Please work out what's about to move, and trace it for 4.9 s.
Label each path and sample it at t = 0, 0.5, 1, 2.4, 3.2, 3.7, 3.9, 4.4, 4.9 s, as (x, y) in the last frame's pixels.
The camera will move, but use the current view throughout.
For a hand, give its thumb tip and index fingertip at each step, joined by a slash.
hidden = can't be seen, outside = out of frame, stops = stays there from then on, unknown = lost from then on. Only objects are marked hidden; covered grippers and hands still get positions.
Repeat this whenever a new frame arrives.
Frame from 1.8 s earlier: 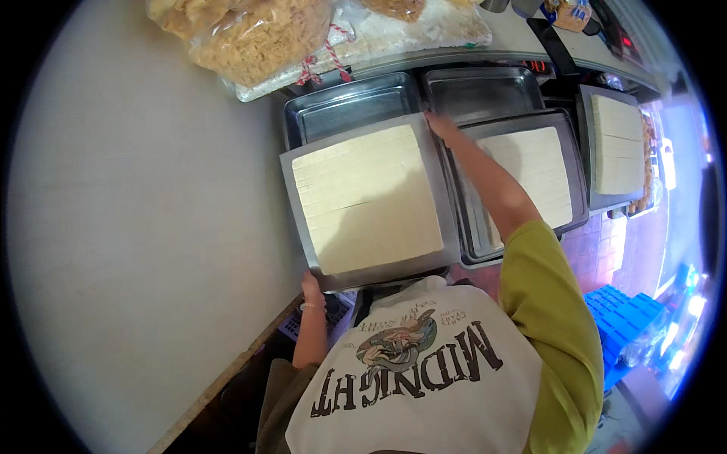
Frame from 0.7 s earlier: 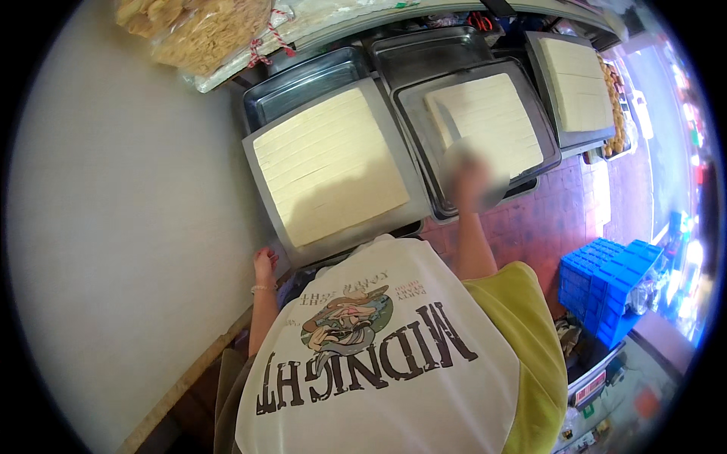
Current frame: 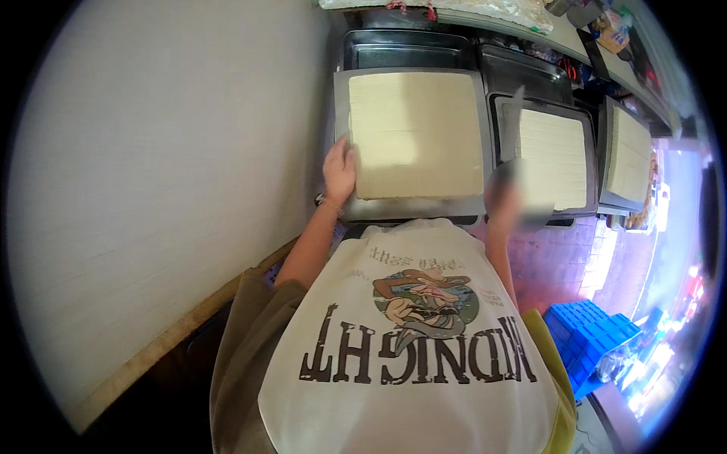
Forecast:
black-handled knife: (510, 148) (411, 123) (371, 123) (401, 107) (401, 104) (405, 113) (405, 121) (409, 143) (411, 167)
left hand: (350, 152)/(344, 138) (364, 149)/(355, 131) (362, 154)/(357, 134) (361, 158)/(356, 136) (362, 160)/(356, 135) stops
right hand: (507, 183)/(499, 176) (420, 155)/(424, 132) (383, 147)/(380, 124) (407, 133)/(410, 109) (406, 125)/(409, 104) (409, 135)/(412, 113) (410, 143)/(414, 121) (416, 166)/(418, 144) (418, 194)/(421, 169)

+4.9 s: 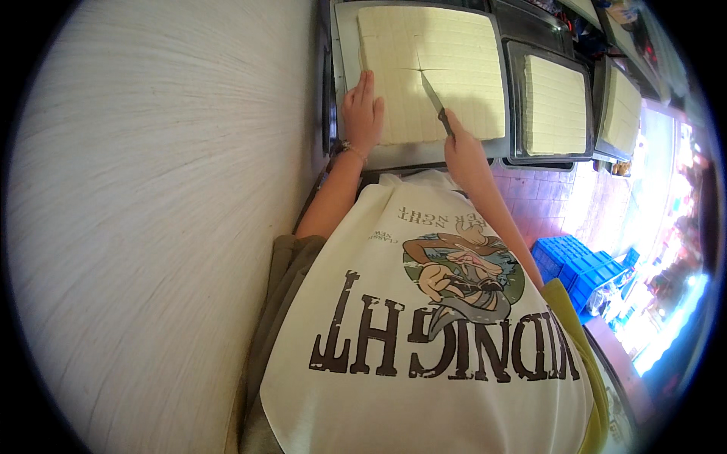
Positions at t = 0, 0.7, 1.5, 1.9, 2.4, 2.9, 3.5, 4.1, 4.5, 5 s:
black-handled knife: (440, 110) (450, 158) (519, 113) (493, 64) (490, 62) (484, 54) (469, 45) (469, 42) (470, 51) (475, 73)
left hand: (380, 101)/(370, 73) (381, 101)/(373, 72) (364, 102)/(356, 75) (355, 110)/(346, 83) (356, 114)/(349, 85) (362, 111)/(354, 83) (369, 110)/(360, 81) (369, 111)/(362, 82) (370, 107)/(364, 79) (373, 102)/(366, 74)
right hand: (450, 139)/(450, 112) (465, 191)/(463, 160) (517, 150)/(522, 119) (496, 94)/(501, 70) (494, 91)/(498, 66) (488, 85)/(491, 59) (479, 72)/(478, 50) (478, 65)/(476, 44) (478, 74)/(476, 53) (486, 98)/(483, 77)

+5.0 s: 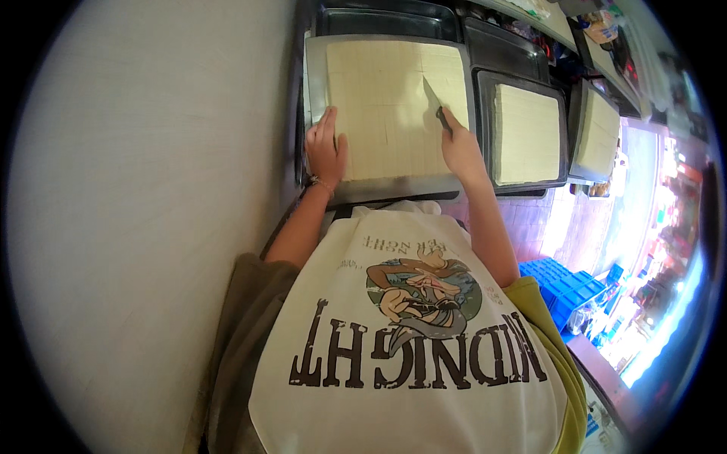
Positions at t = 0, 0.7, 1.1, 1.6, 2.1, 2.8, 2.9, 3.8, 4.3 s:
black-handled knife: (438, 107) (444, 135) (445, 154) (445, 198) (491, 201) (513, 135) (533, 119) (594, 132) (610, 60)
right hand: (447, 131)/(446, 110) (450, 161)/(450, 137) (452, 181)/(452, 157) (456, 233)/(457, 207) (494, 242)/(496, 213) (504, 176)/(518, 160) (520, 156)/(531, 145) (579, 146)/(585, 144) (605, 67)/(606, 67)

